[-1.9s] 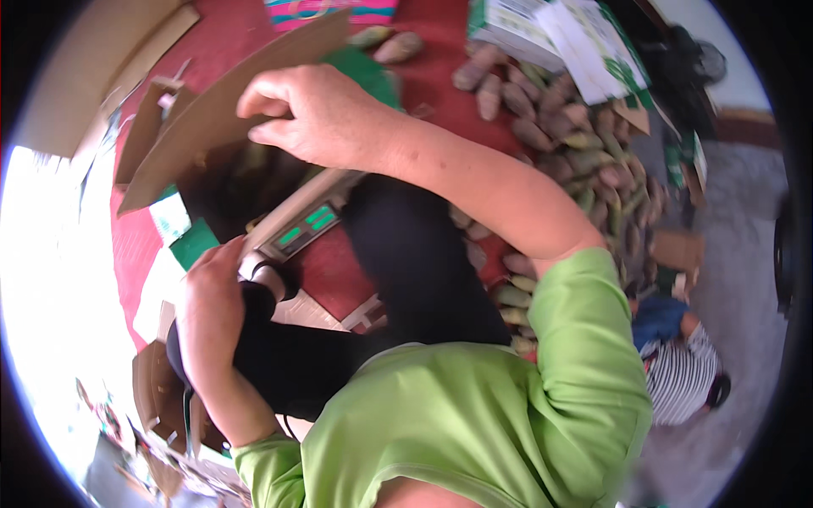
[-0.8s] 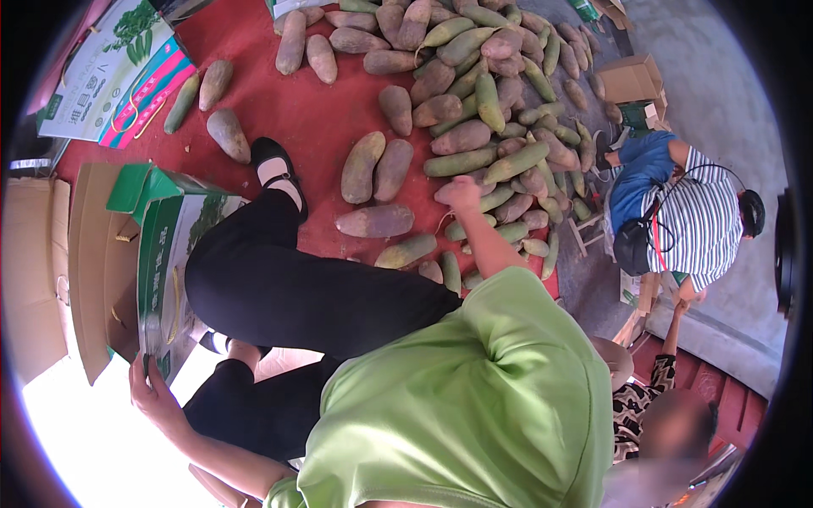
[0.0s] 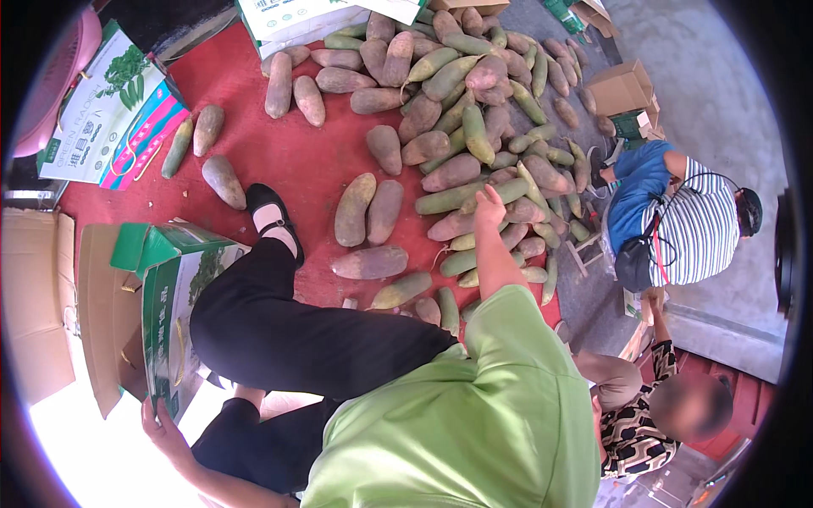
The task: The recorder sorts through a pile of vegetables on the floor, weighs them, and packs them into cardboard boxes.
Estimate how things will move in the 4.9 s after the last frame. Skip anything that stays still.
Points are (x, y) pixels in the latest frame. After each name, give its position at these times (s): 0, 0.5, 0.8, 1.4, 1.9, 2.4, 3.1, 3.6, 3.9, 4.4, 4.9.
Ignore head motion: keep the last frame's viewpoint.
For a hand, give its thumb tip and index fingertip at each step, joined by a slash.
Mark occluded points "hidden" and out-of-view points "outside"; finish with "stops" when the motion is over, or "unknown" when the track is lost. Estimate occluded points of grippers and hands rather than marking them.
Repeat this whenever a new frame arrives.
green and white radish carton: (159, 311) (148, 332) (143, 353) (137, 368) (156, 340) (157, 321) (155, 318) (154, 314) (159, 314) (138, 346) (138, 351)
long green radish: (500, 194) (397, 156) (199, 171) (127, 396) hidden hidden hidden hidden hidden hidden hidden
green radish: hidden hidden hidden hidden hidden (463, 243) (454, 246) (457, 217) (447, 208) (381, 178) (63, 358)
left hand: (157, 402)/(154, 396) (180, 414)/(171, 389) (185, 425)/(172, 404) (190, 431)/(176, 412) (170, 417)/(158, 399) (159, 408)/(147, 391) (154, 402)/(143, 387) (154, 401)/(143, 387) (161, 404)/(150, 388) (178, 410)/(168, 391) (183, 408)/(169, 389)
right hand: (475, 195)/(483, 189) (409, 170)/(415, 143) (247, 173)/(233, 119) (148, 350)/(135, 339) (117, 242)/(119, 242) (335, 284)/(329, 280) (429, 247)/(421, 241) (462, 245)/(457, 236) (461, 229)/(471, 207) (401, 202)/(403, 176) (124, 332)/(82, 283)

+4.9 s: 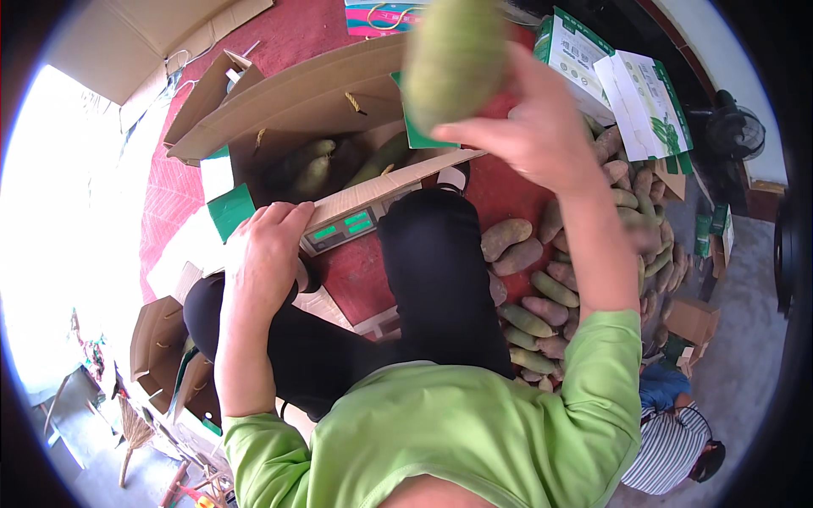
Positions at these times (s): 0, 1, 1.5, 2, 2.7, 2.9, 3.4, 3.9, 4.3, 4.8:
green and white radish carton: (324, 146) (356, 140) (352, 146) (346, 146) (340, 140) (336, 138) (332, 136) (364, 139) (349, 146) (364, 145)
green radish: (453, 57) hidden hidden hidden (380, 141) (380, 141) hidden hidden hidden hidden
green radish: (525, 320) (525, 320) (525, 320) (541, 321) (570, 216) (612, 154) (412, 154) hidden hidden hidden
green radish with thin root: hidden hidden hidden hidden hidden hidden hidden (581, 315) (581, 315) (575, 277)
left hand: (299, 235)/(306, 206) (268, 204)/(274, 189) (260, 199)/(263, 186) (253, 209)/(256, 197) (298, 228)/(309, 203) (300, 224)/(312, 200) (300, 220)/(309, 200) (272, 212)/(283, 191) (251, 207)/(260, 182) (269, 217)/(278, 194)
right hand: (444, 136)/(448, 56) (460, 278)/(461, 273) (507, 298)/(508, 292) (499, 316)/(498, 308) (563, 229)/(588, 204) (626, 182)/(671, 151) (405, 117)/(402, 87) (481, 249)/(481, 244) (532, 276)/(542, 273) (513, 289)/(535, 278)

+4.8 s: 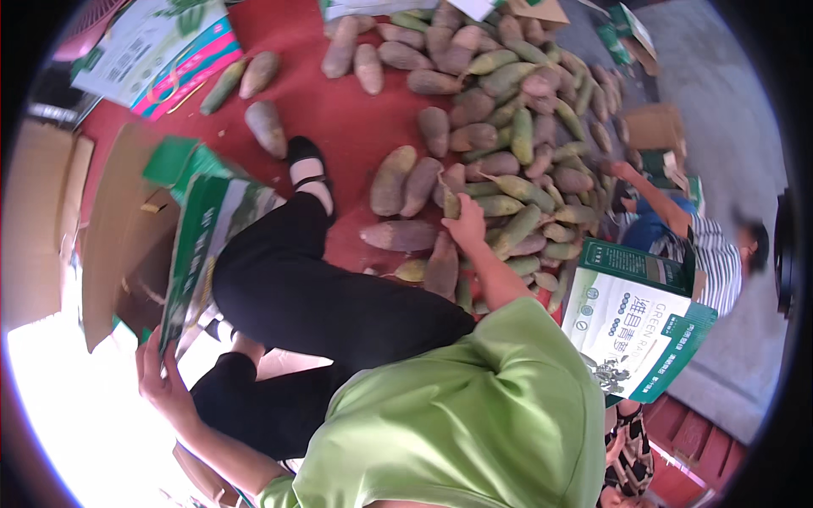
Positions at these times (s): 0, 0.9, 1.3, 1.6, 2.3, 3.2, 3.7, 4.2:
green and white radish carton: (178, 241) (174, 199) (153, 265) (170, 241) (175, 237) (171, 236) (178, 255) (178, 255)
green radish with thin root: (451, 203) (73, 301) hidden hidden hidden hidden hidden hidden
curved green radish: (517, 230) (517, 230) (517, 230) (517, 230) (517, 230) (527, 233) (489, 203) hidden
left hand: (165, 347)/(157, 328) (171, 340)/(164, 321) (159, 338)/(149, 319) (146, 343)/(135, 325) (138, 343)/(131, 322) (143, 355)/(134, 338) (163, 349)/(148, 335) (137, 359)/(129, 348)
right hand: (445, 222)/(461, 197) (97, 330)/(54, 297) (161, 247)/(145, 237) (383, 220)/(381, 214) (408, 255)/(406, 249) (513, 231)/(519, 232) (496, 213)/(516, 199) (432, 206)/(436, 189)

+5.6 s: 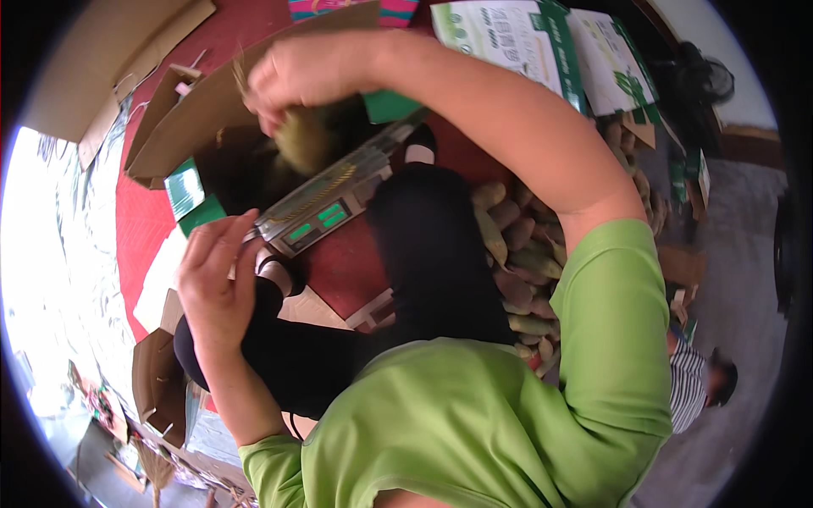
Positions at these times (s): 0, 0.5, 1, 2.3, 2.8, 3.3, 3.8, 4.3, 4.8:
green and white radish carton: (280, 146) (297, 143) (297, 143) (297, 143) (297, 143) (297, 143) (290, 159) (293, 143) (276, 153)
thick green radish: (302, 140) (596, 97) (541, 189) hidden hidden hidden (475, 198) (503, 151) (183, 124)
left hand: (253, 242)/(248, 216) (211, 219)/(217, 196) (194, 219)/(198, 198) (163, 212)/(156, 196) (213, 219)/(196, 197) (227, 217)/(214, 198) (215, 243)/(204, 219) (234, 250)/(234, 232) (236, 245)/(236, 221)
right hand: (249, 112)/(275, 129) (716, 156)/(694, 148) (585, 204)/(574, 202) (452, 53)/(441, 46) (431, 57)/(422, 49) (472, 98)/(466, 90) (473, 203)/(480, 179) (495, 166)/(506, 135) (146, 144)/(124, 49)

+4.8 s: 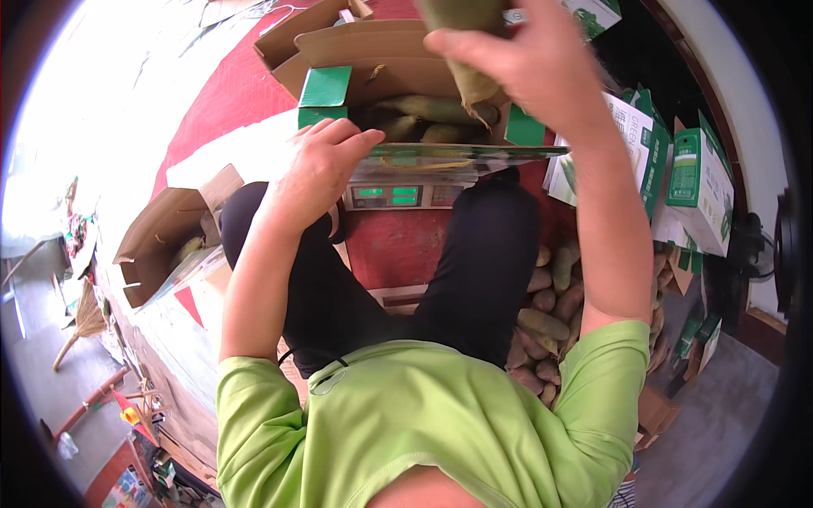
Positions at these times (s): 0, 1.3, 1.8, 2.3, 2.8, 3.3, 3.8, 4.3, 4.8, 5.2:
green and white radish carton: (413, 114) (448, 97) (456, 95) (459, 95) (445, 99) (463, 95) (438, 105) (425, 109) (426, 108) (398, 98)
green and white radish carton: (171, 244) (171, 244) (167, 255) (171, 244) (189, 251) (222, 327) (262, 394) (277, 449) hidden hidden
left hand: (358, 153)/(375, 135) (239, 208)/(235, 200) (199, 263)/(187, 244) (214, 231)/(204, 241) (241, 226)/(231, 235) (276, 392)/(275, 384) (255, 453)/(254, 444) (277, 436)/(284, 437) (379, 153)/(386, 132) (305, 138)/(302, 133)
right hand: (435, 23)/outside (543, 46)/(545, 37) (544, 47)/(543, 36) (538, 47)/(539, 37) (546, 51)/(545, 40) (543, 48)/(544, 38) (547, 51)/(548, 42) (540, 50)/(544, 40) (514, 51)/(513, 32) (470, 10)/(473, 3)

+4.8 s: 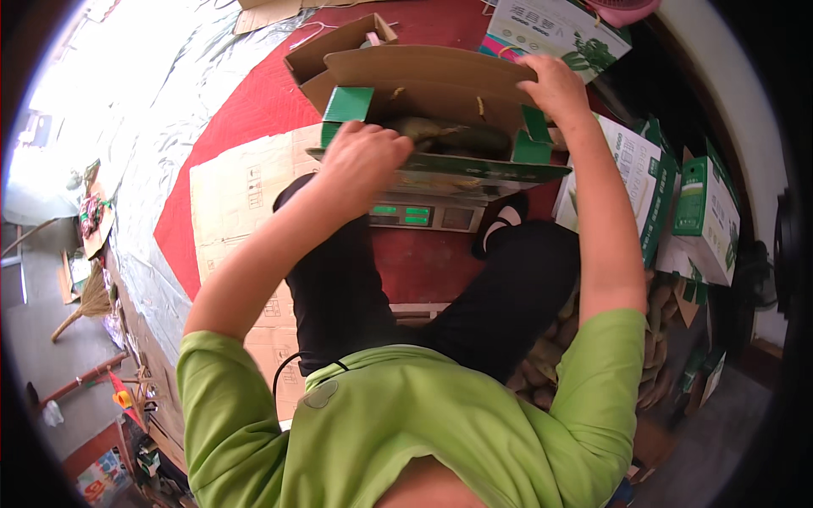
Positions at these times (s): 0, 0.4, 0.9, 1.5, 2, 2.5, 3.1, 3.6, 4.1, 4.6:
green and white radish carton: (438, 133) (411, 122) (207, 188) (250, 399) (251, 384) hidden hidden hidden hidden hidden
green and white radish carton: (631, 188) (631, 188) (631, 188) (631, 188) (631, 188) (631, 188) (610, 187) (616, 185) (640, 196) (609, 146)
left hand: (391, 172)/(399, 154) (326, 153)/(323, 148) (167, 261)/(164, 261) (208, 400)/(208, 399) (175, 353)/(171, 343) (349, 177)/(363, 161) (431, 187)/(439, 177) (443, 187)/(449, 177) (428, 168)/(439, 155) (410, 117)/(416, 100)
right hand: (521, 81)/(521, 63) (479, 42)/(483, 36) (226, 95)/(228, 82) (249, 370)/(244, 363) (205, 287)/(209, 271) (529, 116)/(522, 115) (629, 244)/(644, 261) (630, 248)/(635, 250) (674, 215)/(683, 211) (697, 137)/(695, 132)

